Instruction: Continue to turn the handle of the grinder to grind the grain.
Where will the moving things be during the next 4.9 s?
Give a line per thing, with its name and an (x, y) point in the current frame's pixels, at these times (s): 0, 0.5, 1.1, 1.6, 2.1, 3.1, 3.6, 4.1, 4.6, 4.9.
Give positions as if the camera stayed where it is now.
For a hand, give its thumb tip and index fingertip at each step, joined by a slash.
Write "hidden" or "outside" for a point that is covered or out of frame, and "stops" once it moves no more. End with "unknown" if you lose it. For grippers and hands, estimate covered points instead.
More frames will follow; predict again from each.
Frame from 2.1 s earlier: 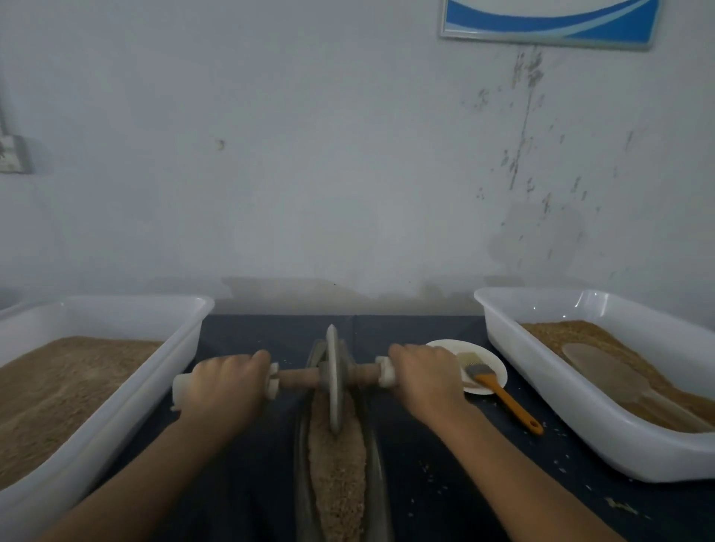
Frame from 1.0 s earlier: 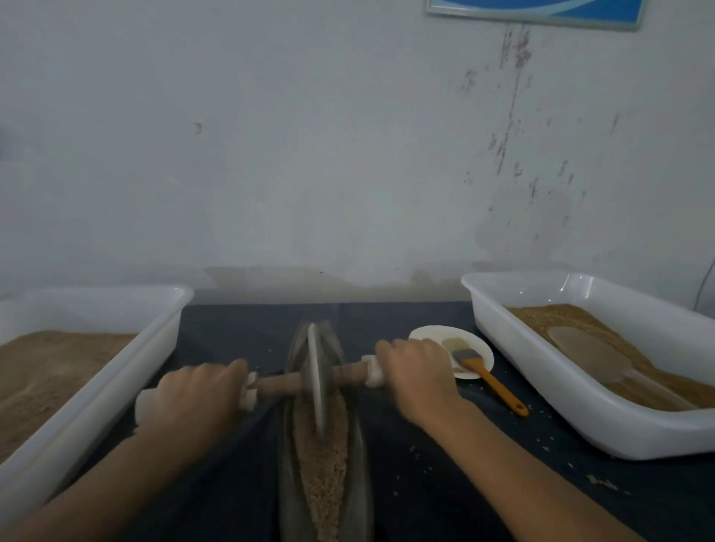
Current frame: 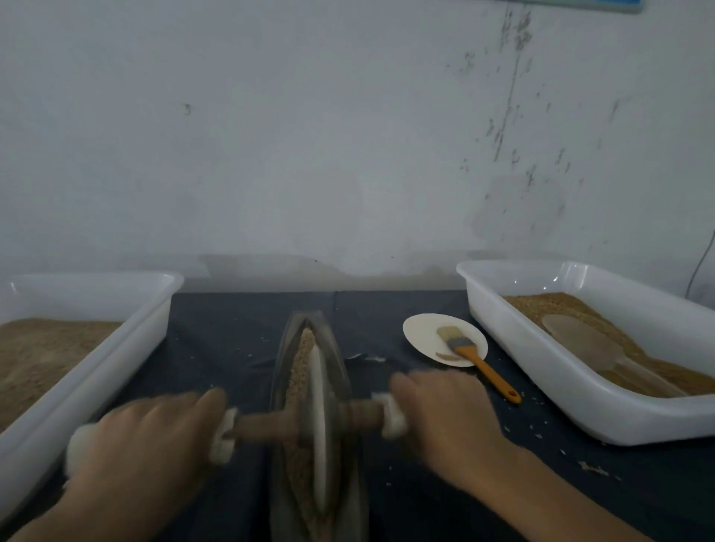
metal grinding wheel with wooden handles: (321, 422) (311, 346) (308, 426) (316, 382) (309, 377) (319, 349) (311, 437) (310, 368) (314, 385) (320, 358)
left hand: (240, 435)/(211, 433) (248, 344)/(239, 341) (228, 441)/(217, 428) (238, 407)/(228, 393) (240, 403)/(224, 390) (254, 344)/(241, 342) (240, 437)/(233, 417) (255, 374)/(241, 370) (252, 383)/(238, 381) (254, 362)/(242, 351)
right hand: (393, 435)/(396, 410) (372, 345)/(374, 339) (394, 431)/(396, 410) (373, 384)/(384, 373) (374, 371)/(378, 359) (367, 356)/(380, 350) (421, 467)/(416, 435) (377, 363)/(380, 354) (380, 384)/(386, 376) (368, 362)/(378, 354)

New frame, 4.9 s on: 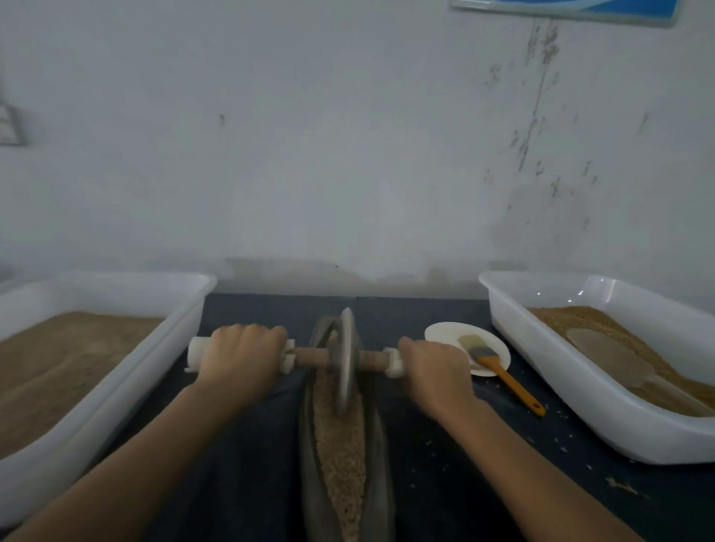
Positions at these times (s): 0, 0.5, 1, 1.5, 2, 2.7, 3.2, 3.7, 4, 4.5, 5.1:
metal grinding wheel with wooden handles: (346, 360) (353, 410) (337, 408) (343, 354) (355, 442) (334, 414) (343, 352) (353, 453) (349, 375) (335, 439) (340, 356)
left hand: (284, 360)/(274, 349) (276, 413)/(265, 399) (267, 416)/(253, 414) (284, 357)/(274, 350) (246, 500)/(251, 449) (253, 462)/(252, 435) (283, 352)/(275, 346) (243, 511)/(244, 468) (286, 373)/(278, 362) (275, 450)/(265, 436) (289, 360)/(277, 354)
right hand: (393, 366)/(403, 359) (411, 428)/(424, 412) (425, 432)/(418, 401) (393, 362)/(403, 352) (440, 491)/(444, 450) (422, 426)/(417, 401) (390, 359)/(400, 351) (440, 498)/(441, 449) (395, 388)/(411, 379) (441, 464)/(436, 431) (396, 359)/(402, 351)

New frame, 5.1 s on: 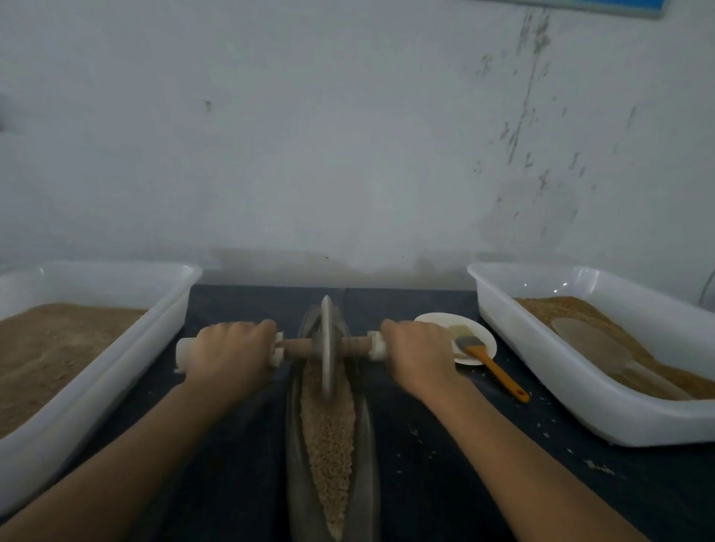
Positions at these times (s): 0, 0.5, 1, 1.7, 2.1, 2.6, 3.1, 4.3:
metal grinding wheel with wooden handles: (327, 346) (319, 402) (318, 391) (320, 351) (341, 416) (329, 355) (348, 404) (356, 413)
left hand: (276, 351)/(263, 345) (273, 405)/(253, 397) (269, 406)/(251, 397) (273, 357)/(264, 352) (265, 427)/(261, 406) (273, 366)/(263, 359) (265, 397)/(272, 386) (267, 413)/(279, 389)
right hand: (384, 349)/(389, 341) (401, 410)/(402, 389) (394, 397)/(390, 374) (381, 353)/(383, 342) (398, 434)/(409, 416) (380, 365)/(386, 353) (394, 430)/(406, 409) (398, 439)/(409, 420)

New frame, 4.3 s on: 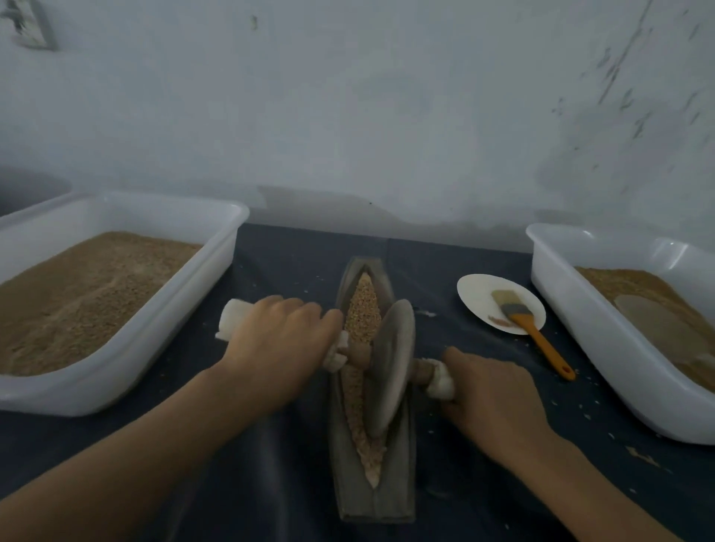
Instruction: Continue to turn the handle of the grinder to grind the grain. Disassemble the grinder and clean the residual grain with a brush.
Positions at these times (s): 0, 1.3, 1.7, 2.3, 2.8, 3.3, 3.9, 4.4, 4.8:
metal grinding wheel with wooden handles: (391, 367) (407, 317) (480, 311) (468, 329) (456, 339) (462, 334) (451, 337) stops
boat-shaped metal grinding trough: (360, 382) (360, 382) (368, 372) (367, 375) (366, 374) (359, 374) (290, 347) (245, 321) (204, 294)
orange-handled brush: (530, 327) (530, 327) (530, 327) (530, 327) (530, 327) (530, 327) (525, 322) (515, 224) (284, 250)
left hand: (308, 359)/(321, 340) (354, 290)/(380, 267) (349, 330)/(330, 307) (356, 350)/(361, 359) (351, 342)/(358, 349) (342, 352)/(353, 355) (275, 330)/(282, 330) (222, 304)/(234, 304) (192, 284)/(207, 285)
right hand: (432, 399)/(447, 383) (428, 364)/(442, 358) (478, 369)/(493, 359) (477, 379)/(501, 380) (467, 386)/(488, 370) (475, 374)/(490, 372) (521, 331)/(542, 329) (494, 241)/(482, 261) (248, 262)/(238, 314)

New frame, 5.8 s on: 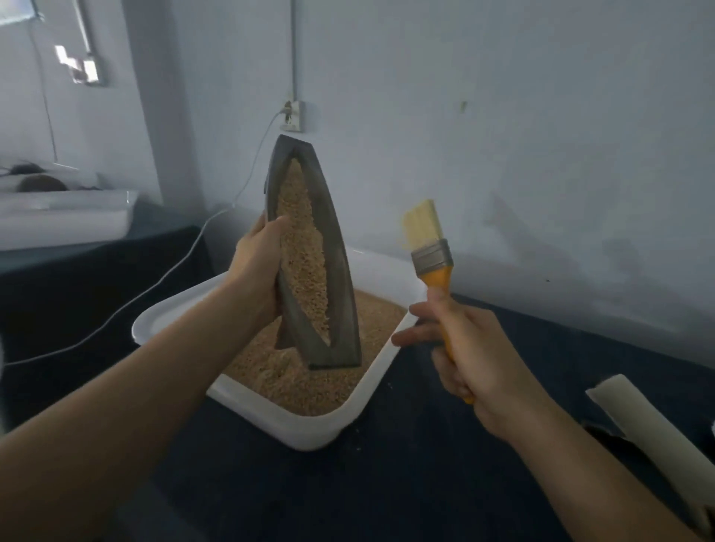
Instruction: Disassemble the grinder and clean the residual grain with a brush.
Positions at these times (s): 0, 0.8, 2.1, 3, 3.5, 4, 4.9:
boat-shaped metal grinding trough: (308, 255) (311, 244) (330, 207) (369, 239) (366, 195) hidden hidden
orange-handled brush: (438, 282) (371, 290) (382, 326) (401, 306) (391, 325) hidden hidden
left hand: (289, 219)/(299, 219) (300, 238)/(283, 205) (301, 231)/(281, 185) (344, 255)/(337, 204) (337, 199)/(322, 149) unknown
right hand: (432, 283)/(404, 314) (380, 298)/(374, 267) (408, 319)/(365, 321) (403, 329)/(369, 295) (413, 333)/(375, 321) unknown

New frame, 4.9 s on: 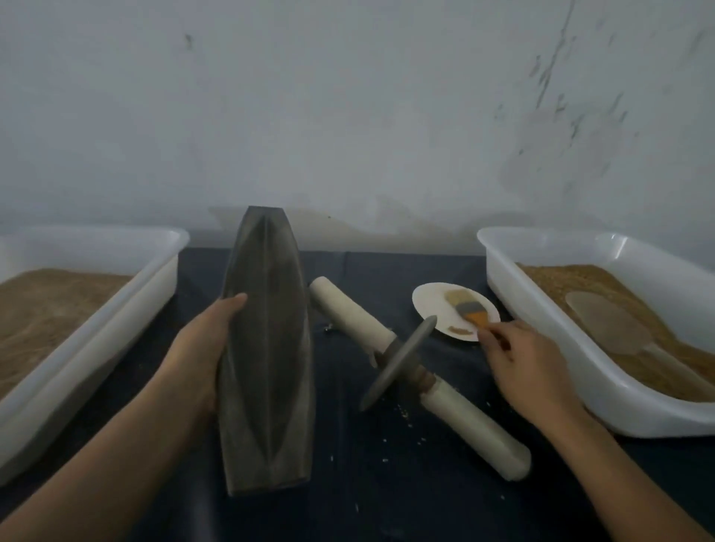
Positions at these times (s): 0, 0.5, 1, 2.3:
metal grinding wheel with wooden handles: (399, 363) (414, 353) (387, 328) (364, 362)
boat-shaped metal grinding trough: hidden (289, 376) (371, 397) (368, 402)

